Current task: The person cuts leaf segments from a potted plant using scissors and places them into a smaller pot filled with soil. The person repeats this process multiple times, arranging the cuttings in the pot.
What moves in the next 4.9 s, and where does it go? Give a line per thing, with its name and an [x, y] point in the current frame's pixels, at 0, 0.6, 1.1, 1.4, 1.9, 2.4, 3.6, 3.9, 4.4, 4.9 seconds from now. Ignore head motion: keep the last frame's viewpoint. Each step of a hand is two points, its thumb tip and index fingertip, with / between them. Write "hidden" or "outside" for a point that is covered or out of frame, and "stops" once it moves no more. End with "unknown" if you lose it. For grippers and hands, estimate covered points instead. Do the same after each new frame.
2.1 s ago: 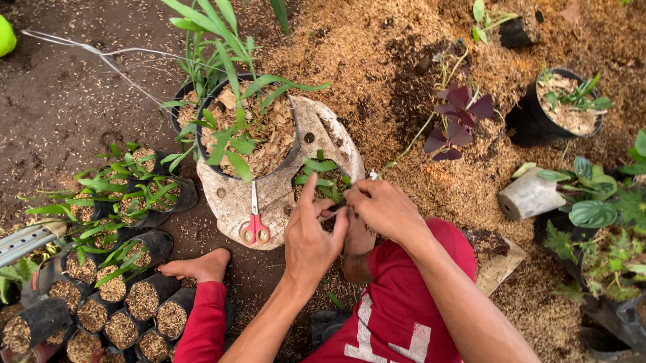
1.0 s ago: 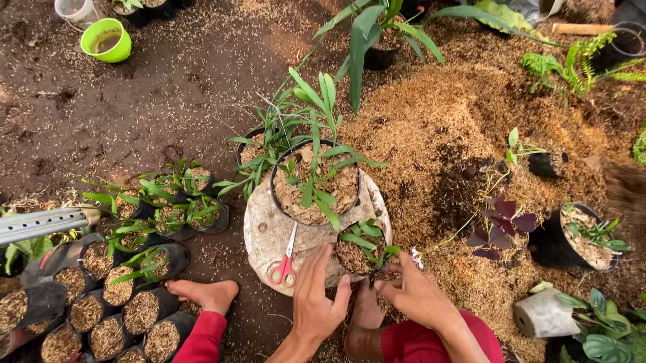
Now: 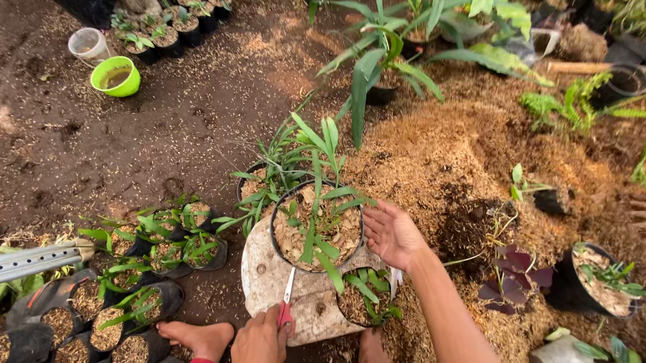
pink-handled scissors: [286, 305] [310, 283] [334, 263] [351, 249] [352, 229] [353, 229] [342, 291] [282, 336] [299, 309] [298, 319]
long green leaf segment: [365, 201] [381, 178] [382, 175] [383, 172] [380, 176] [382, 177] [401, 178] [443, 196] outside outside
left hand: [287, 327]/[278, 303] [265, 348]/[257, 330] unknown
right hand: [379, 197]/[366, 207] [371, 182]/[362, 185] [369, 179]/[364, 175] [373, 176]/[368, 171] [371, 179]/[364, 175] [374, 178]/[366, 176] [372, 185]/[385, 178] [405, 215]/[418, 205] outside outside

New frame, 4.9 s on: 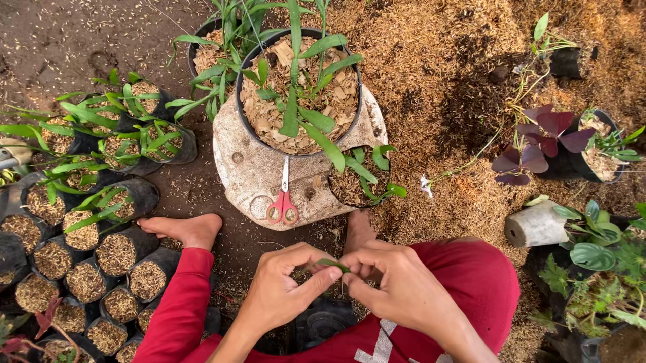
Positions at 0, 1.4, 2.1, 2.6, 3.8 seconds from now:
long green leaf segment: [334, 265] [346, 193] [352, 198] [360, 208] [353, 205]
left hand: [334, 273]/[333, 266] [356, 202]/[350, 195] [369, 205]/[361, 201] [372, 206]/[372, 201] [379, 210]/[375, 206]
right hand: [348, 281]/[344, 270] [384, 205]/[383, 201] [385, 194]/[383, 201] [390, 195]/[385, 201] [393, 197]/[386, 204]

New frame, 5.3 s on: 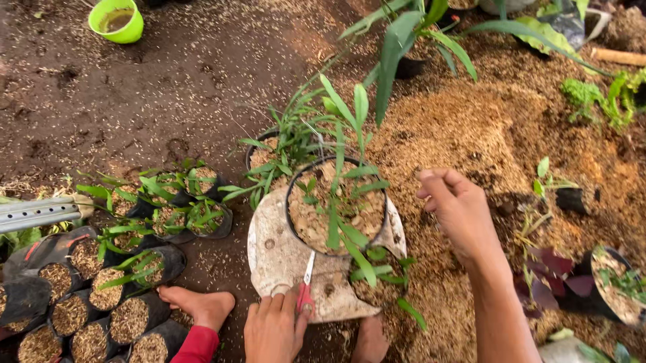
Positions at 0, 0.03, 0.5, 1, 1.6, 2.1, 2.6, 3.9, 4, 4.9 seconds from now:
pink-handled scissors: [306, 285] [306, 284] [296, 297] [273, 283] [296, 226] [311, 207] [318, 205] [295, 287] [297, 291] [295, 299]
short green leaf segment: [361, 171] [361, 171] [355, 172] [356, 178] [361, 173] [356, 172] [359, 172] [471, 308] outside [373, 303]
left hand: [306, 310]/[298, 285] [307, 308]/[298, 284] [300, 310]/[288, 302] [274, 312]/[279, 296] [289, 254]/[300, 252] [300, 222]/[316, 236] [308, 217]/[324, 228] [297, 304]/[289, 295] [305, 323]/[301, 311] [372, 314]/[368, 310]
right hand: [424, 179]/[419, 180] [416, 175]/[412, 176] [369, 174]/[371, 174] [367, 182]/[368, 184] [375, 169]/[373, 181] [371, 170]/[366, 176] [373, 172]/[368, 177] [475, 313]/[469, 301] outside/[435, 357] [393, 345]/[388, 346]

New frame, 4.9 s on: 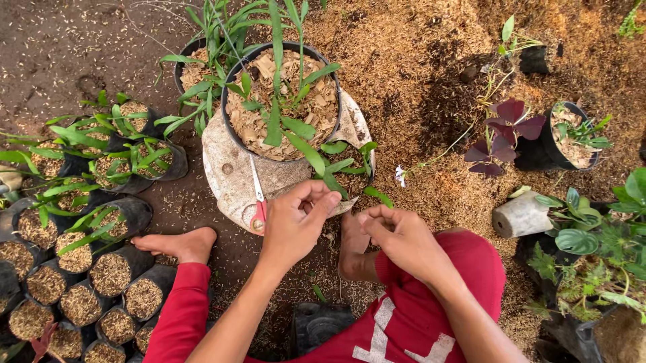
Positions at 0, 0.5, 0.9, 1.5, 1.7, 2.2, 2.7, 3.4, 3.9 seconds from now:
short green leaf segment: [334, 186] [344, 187] [350, 193] [349, 196] [355, 196] [356, 197] [358, 199] [364, 166] [364, 166]
left hand: [336, 197]/[333, 196] [345, 199]/[339, 193] [348, 204]/[341, 197] [343, 208]/[338, 202] [346, 205]/[343, 200] [350, 205]/[342, 201] [351, 205]/[346, 198] [333, 210]/[338, 184] [323, 204]/[308, 169]
right hand: [362, 221]/[359, 224] [367, 208]/[362, 211] [362, 204]/[361, 210] [361, 201]/[361, 205] [361, 200]/[361, 205] [363, 202]/[362, 205] [362, 200]/[361, 204] [354, 204]/[358, 202] [368, 197]/[376, 170]

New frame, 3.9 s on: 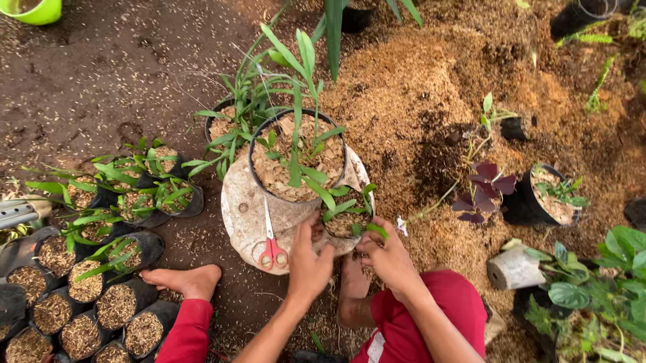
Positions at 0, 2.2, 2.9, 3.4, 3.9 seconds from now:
pink-handled scissors: [271, 242] hidden [323, 148] [324, 150] [321, 155]
narrow dark green leaf segment: [298, 106] [304, 97] [309, 94] stops
right hand: [368, 242]/[375, 218] [314, 99]/[301, 116] [317, 96]/[305, 117] stops

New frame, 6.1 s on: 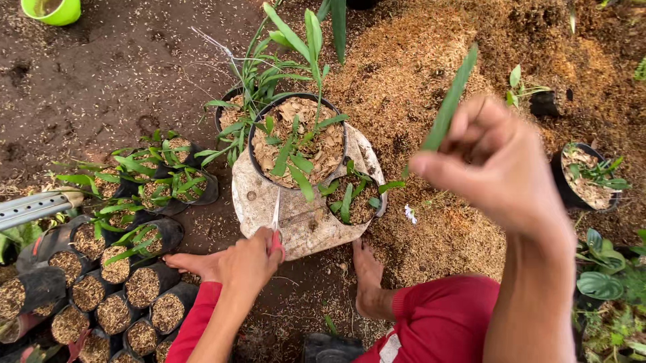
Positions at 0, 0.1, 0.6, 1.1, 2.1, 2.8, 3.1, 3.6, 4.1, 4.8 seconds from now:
narrow dark green leaf segment: [448, 104] [416, 167] [344, 247] [328, 236] [344, 210] [352, 215] [350, 211] [361, 221] [366, 227] [370, 230]
left hand: [277, 243]/[264, 242] [281, 234]/[271, 234] [347, 284]/[346, 270] [345, 250]/[343, 256] [356, 220]/[354, 224] [367, 224]/[359, 224] [365, 223]/[364, 226] [371, 227]/[365, 227] [371, 229]/[368, 223] [372, 233]/[370, 225]
right hand: [425, 162]/[446, 150] [408, 209]/[424, 196] [371, 273]/[379, 265] [378, 241]/[381, 238] [375, 221]/[382, 234] [383, 219]/[380, 229] [382, 219]/[384, 233] [385, 220]/[383, 231] stops

